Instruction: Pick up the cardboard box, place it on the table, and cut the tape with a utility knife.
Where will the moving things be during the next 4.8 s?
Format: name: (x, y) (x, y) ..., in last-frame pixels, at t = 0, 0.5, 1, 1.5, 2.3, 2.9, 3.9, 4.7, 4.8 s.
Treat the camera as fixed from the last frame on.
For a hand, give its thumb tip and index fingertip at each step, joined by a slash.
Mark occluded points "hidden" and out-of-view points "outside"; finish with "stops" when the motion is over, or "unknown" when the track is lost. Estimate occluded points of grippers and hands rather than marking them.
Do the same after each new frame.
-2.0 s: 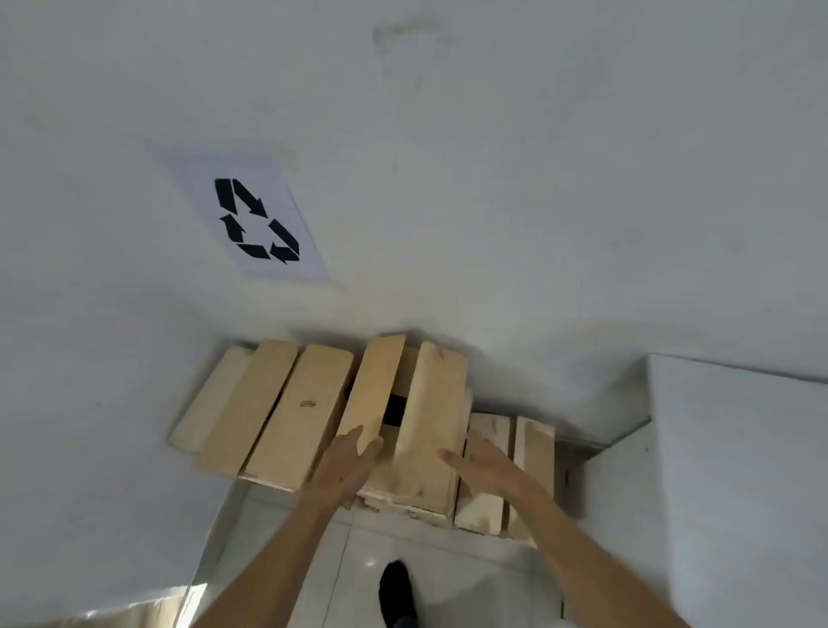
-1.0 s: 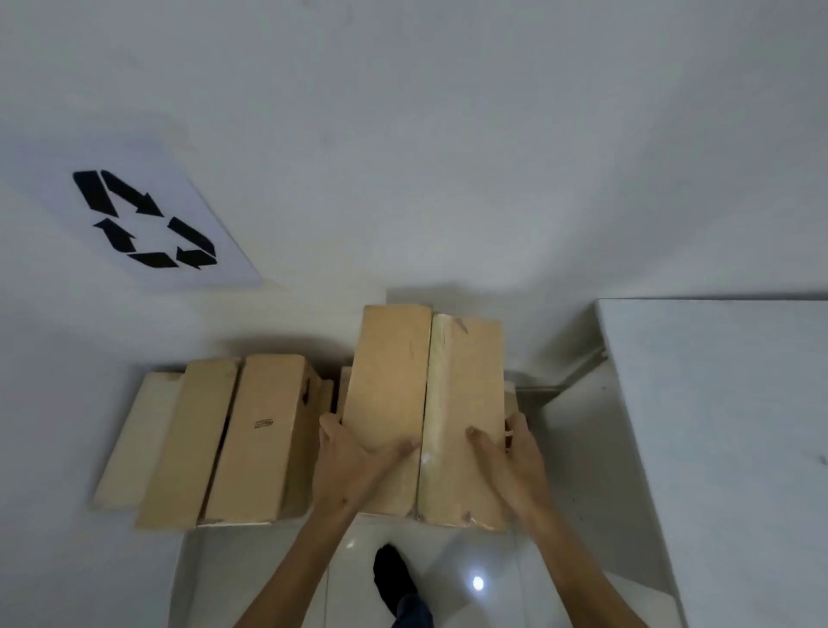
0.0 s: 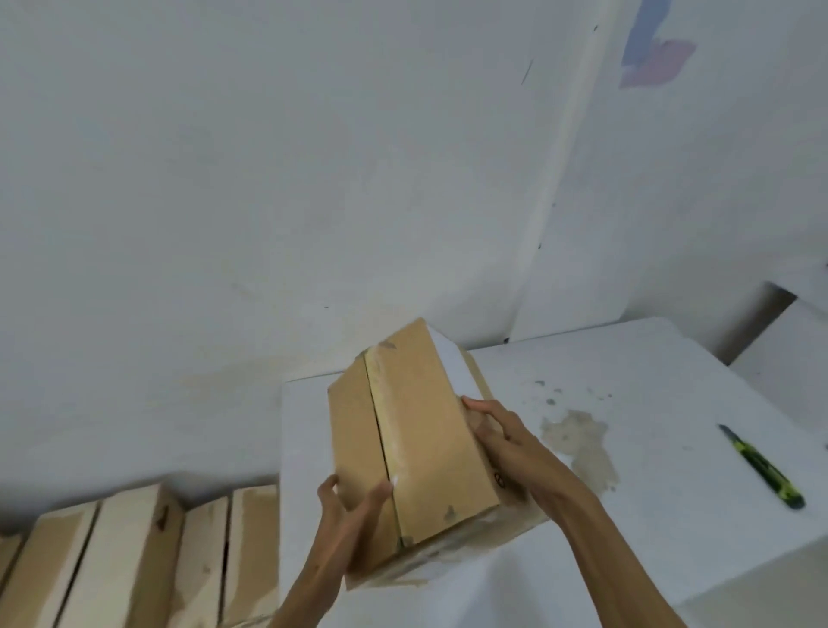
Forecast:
brown PICO cardboard box: (424, 456) (574, 378) (610, 370) (559, 384) (554, 392) (569, 394) (569, 394) (590, 418) (585, 414)
green and black utility knife: (765, 469) (765, 469) (765, 469) (765, 469) (765, 469) (759, 461) (701, 417) (598, 391) (594, 384)
left hand: (394, 482)/(342, 466) (542, 381)/(494, 414) (572, 354)/(580, 392) (506, 376)/(490, 398) (529, 375)/(498, 400) (549, 395)/(513, 374) (584, 399)/(543, 374) (543, 366)/(517, 352) (536, 359)/(513, 344)
right hand: (471, 409)/(463, 395) (590, 349)/(620, 333) (611, 375)/(625, 335) (591, 380)/(577, 366) (585, 409)/(592, 391) (731, 471)/(754, 457) (691, 418)/(700, 412) (567, 356)/(568, 368) (564, 347)/(569, 363)

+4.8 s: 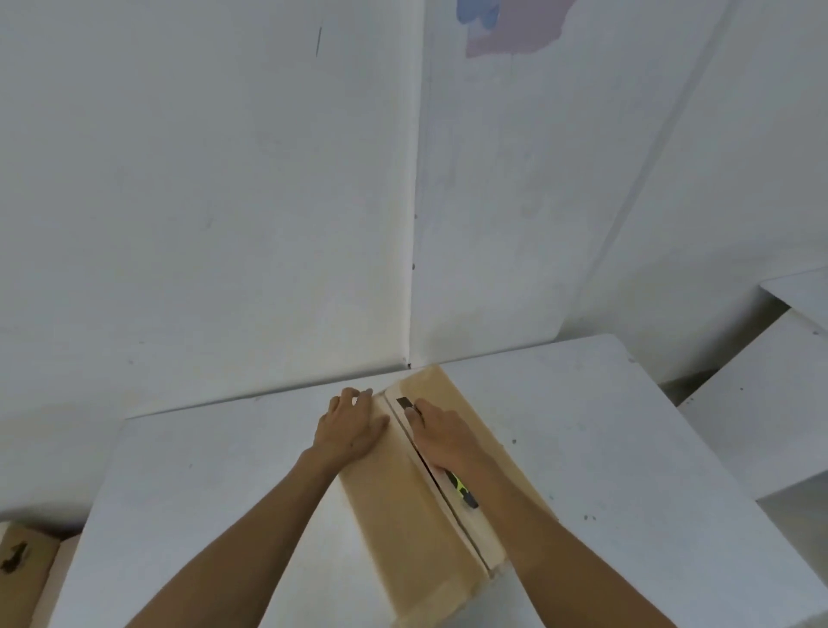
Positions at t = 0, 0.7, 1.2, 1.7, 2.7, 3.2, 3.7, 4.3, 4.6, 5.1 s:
brown PICO cardboard box: (437, 489) (429, 481) (426, 480) (427, 480) (427, 479) (429, 484) (431, 495) (442, 518) (449, 522) (461, 529)
green and black utility knife: (441, 458) hidden hidden hidden hidden hidden hidden hidden hidden outside
left hand: (385, 415)/(370, 391) (374, 415)/(367, 407) (368, 412)/(357, 409) (359, 410)/(358, 408) (359, 408)/(358, 407) (360, 407)/(358, 406) (357, 413)/(361, 390) outside/(443, 492) outside/(447, 500) outside/(462, 517)
right hand: (410, 408)/(417, 427) (397, 393)/(404, 402) (397, 390)/(402, 401) (400, 390)/(402, 403) (398, 402)/(410, 420) (418, 426)/(431, 444) (444, 469)/(462, 494) (460, 496)/(476, 517) (490, 541)/(512, 567) (531, 601)/(549, 623)

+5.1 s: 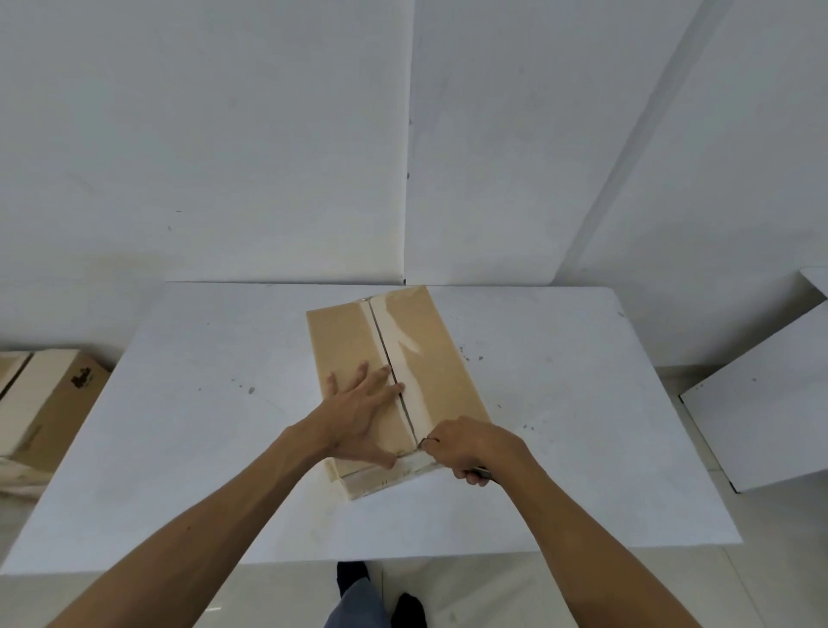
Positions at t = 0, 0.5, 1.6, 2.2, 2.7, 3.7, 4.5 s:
brown PICO cardboard box: (395, 386) (394, 382) (394, 376) (394, 370) (395, 369) (382, 370) (364, 387)
green and black utility knife: (476, 469) (498, 471) (486, 467) (496, 462) (499, 457) (489, 406) (480, 402)
left hand: (398, 463)/(400, 381) (399, 456)/(404, 385) (405, 449)/(404, 385) (411, 446)/(407, 383) (410, 446)/(409, 383) (406, 411)/(395, 393) (369, 346)/(328, 298)
right hand: (433, 442)/(445, 462) (432, 443)/(447, 464) (424, 442)/(440, 440) (437, 433)/(455, 441) (442, 433)/(460, 438) (428, 388)/(464, 367) (405, 408)/(445, 391)

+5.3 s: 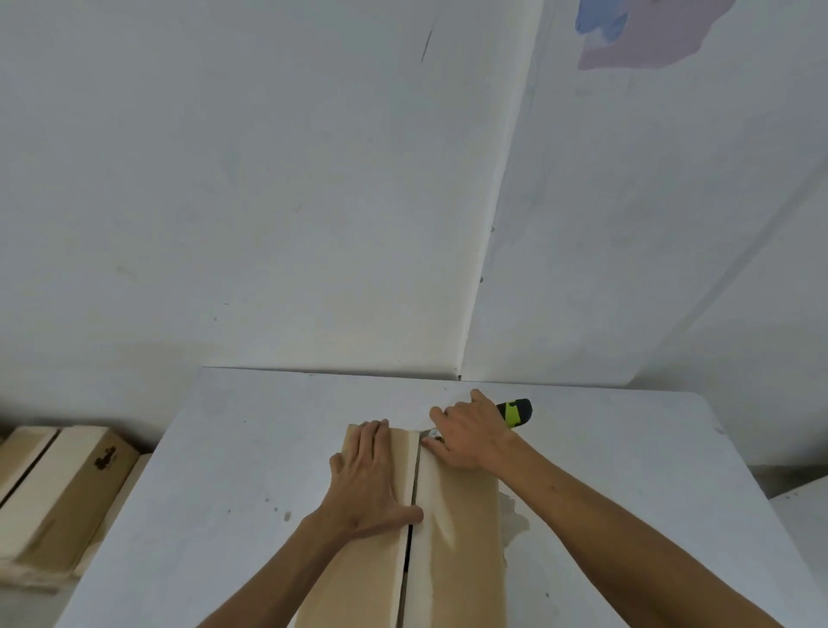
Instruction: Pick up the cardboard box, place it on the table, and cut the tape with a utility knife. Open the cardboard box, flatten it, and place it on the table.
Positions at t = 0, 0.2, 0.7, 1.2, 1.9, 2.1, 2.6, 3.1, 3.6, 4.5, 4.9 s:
brown PICO cardboard box: (411, 531) (408, 527) (409, 518) (414, 522) (378, 550) (379, 561) (385, 517) (395, 461) (395, 458) (395, 456) (389, 459)
green and black utility knife: (489, 420) (481, 412) (473, 409) (462, 391) (494, 494) (477, 490) (483, 460) (522, 593) (519, 581) stops
left hand: (423, 508)/(384, 421) (419, 510)/(382, 420) (417, 509)/(364, 419) (423, 521)/(375, 421) (320, 453)/(303, 398) (277, 486)/(298, 441) (435, 552)/(423, 564) (437, 463)/(430, 471) (438, 467)/(434, 457) (440, 471)/(439, 451) (442, 474)/(443, 456)
right hand: (423, 434)/(445, 420) (420, 432)/(439, 417) (428, 428)/(444, 417) (420, 408)/(437, 397) (413, 501)/(464, 460) (411, 523)/(463, 471) (436, 442)/(469, 434) (454, 551)/(478, 550) (448, 533)/(475, 540) (447, 529)/(470, 542) (456, 527)/(481, 541)

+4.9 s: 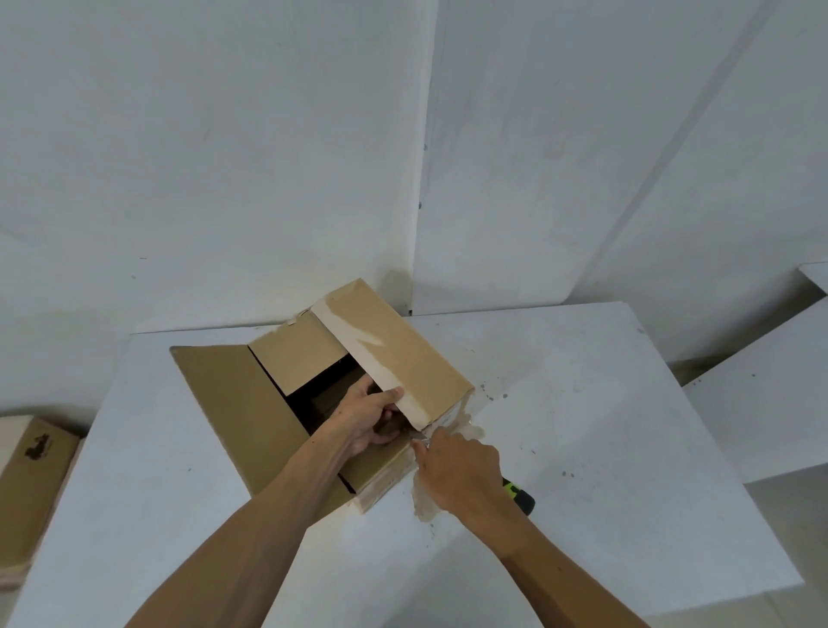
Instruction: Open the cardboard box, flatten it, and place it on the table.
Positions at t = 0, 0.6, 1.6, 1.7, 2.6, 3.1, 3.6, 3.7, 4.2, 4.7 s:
brown PICO cardboard box: (347, 391) (346, 395) (336, 404) (336, 405) (326, 413) (327, 406) (322, 401) (317, 396) (321, 396) (326, 426)
green and black utility knife: (476, 471) (535, 457) (467, 409) (465, 413) (476, 405) (481, 416) (508, 447) (503, 466) (514, 467) (512, 470)
left hand: (400, 397)/(400, 381) (398, 397)/(399, 382) (358, 407)/(344, 406) (389, 397)/(369, 396) (414, 438)/(411, 425) (411, 421)/(403, 410) (413, 391)/(394, 384) (412, 372)/(394, 363) (409, 423)/(408, 427) (394, 493)/(369, 453)
right hand: (417, 438)/(441, 448) (475, 414)/(495, 434) (425, 408)/(450, 380) (422, 418)/(445, 397) (442, 406)/(448, 405) (443, 423)/(446, 424) (483, 427)/(489, 429) (490, 451)/(489, 446) (482, 407)/(491, 413) (364, 424)/(394, 361)

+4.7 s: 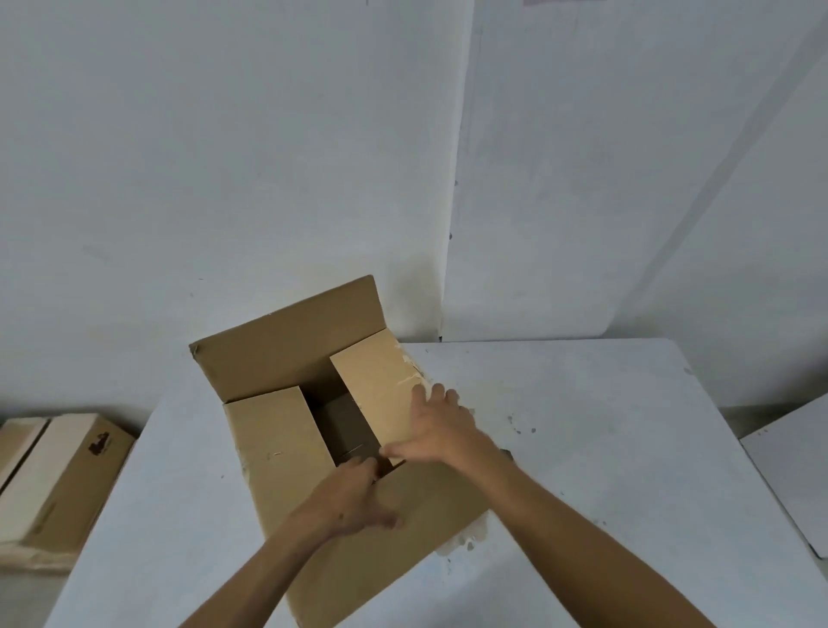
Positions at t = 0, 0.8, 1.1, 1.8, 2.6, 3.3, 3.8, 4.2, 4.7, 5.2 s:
brown PICO cardboard box: (347, 447) (353, 391) (363, 360) (333, 388) (332, 390) (314, 390) (312, 385) (317, 372) (318, 371) (322, 367)
left hand: (408, 521)/(388, 477) (375, 477)/(324, 461) (326, 399)/(294, 442) (288, 396)/(281, 393) (267, 368)/(137, 352) (407, 423)/(382, 335) (310, 380)/(324, 355) (350, 358)/(355, 319) (397, 359)/(387, 310) (437, 390)/(398, 336)
right hand: (383, 448)/(417, 387) (492, 339)/(474, 336) (429, 317)/(422, 320) (394, 340)/(429, 356) (424, 350)/(448, 355) (431, 338)/(395, 359) (411, 496)/(395, 489) (438, 420)/(427, 427) (340, 255)/(355, 243) (334, 246)/(371, 239)

